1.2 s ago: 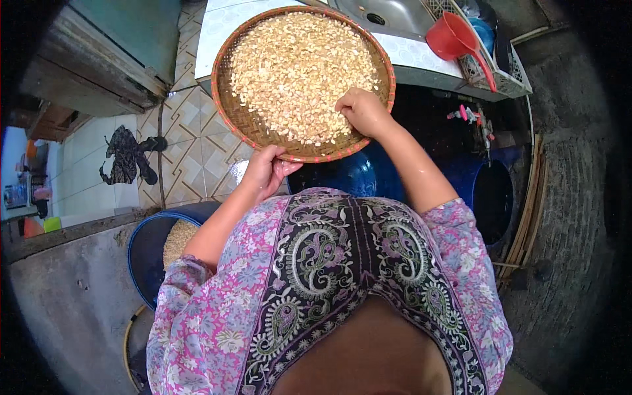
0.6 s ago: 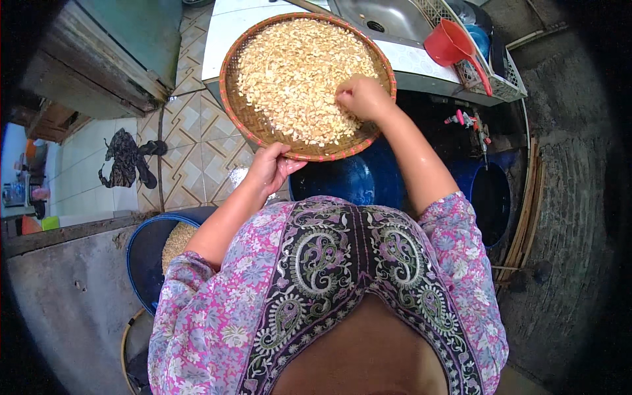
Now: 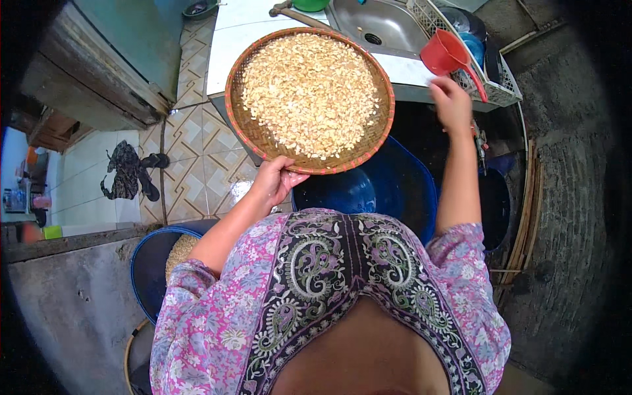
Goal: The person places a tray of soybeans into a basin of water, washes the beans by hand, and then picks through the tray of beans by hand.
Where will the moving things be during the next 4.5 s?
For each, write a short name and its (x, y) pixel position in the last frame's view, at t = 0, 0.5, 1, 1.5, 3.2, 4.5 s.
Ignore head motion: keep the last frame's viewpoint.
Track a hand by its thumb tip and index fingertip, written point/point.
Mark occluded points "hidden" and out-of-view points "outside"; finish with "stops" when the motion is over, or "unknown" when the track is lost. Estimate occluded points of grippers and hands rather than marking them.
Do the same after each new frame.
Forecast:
right hand: (431, 88)/(431, 83) (328, 118)/(332, 104) (362, 135)/(349, 132) (331, 104)/(322, 99) (342, 102)/(341, 99) (264, 98)/(257, 96)

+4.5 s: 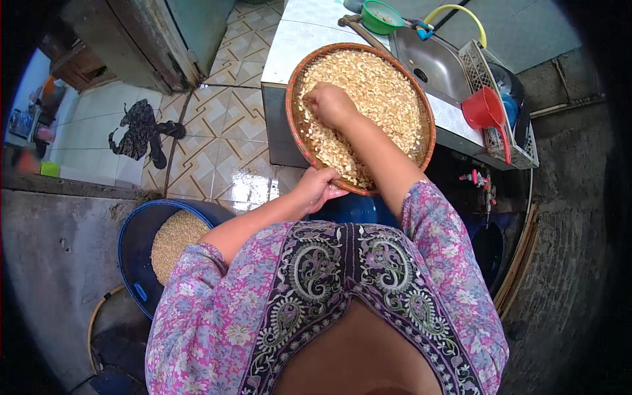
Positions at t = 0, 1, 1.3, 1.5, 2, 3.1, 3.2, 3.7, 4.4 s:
right hand: (313, 104)/(306, 100) (382, 108)/(379, 109) (398, 139)/(400, 139) (440, 135)/(441, 134) (370, 100)/(370, 100) (370, 128)/(369, 125) (350, 127)/(350, 125) (346, 130)/(345, 126) (317, 125)/(314, 122)

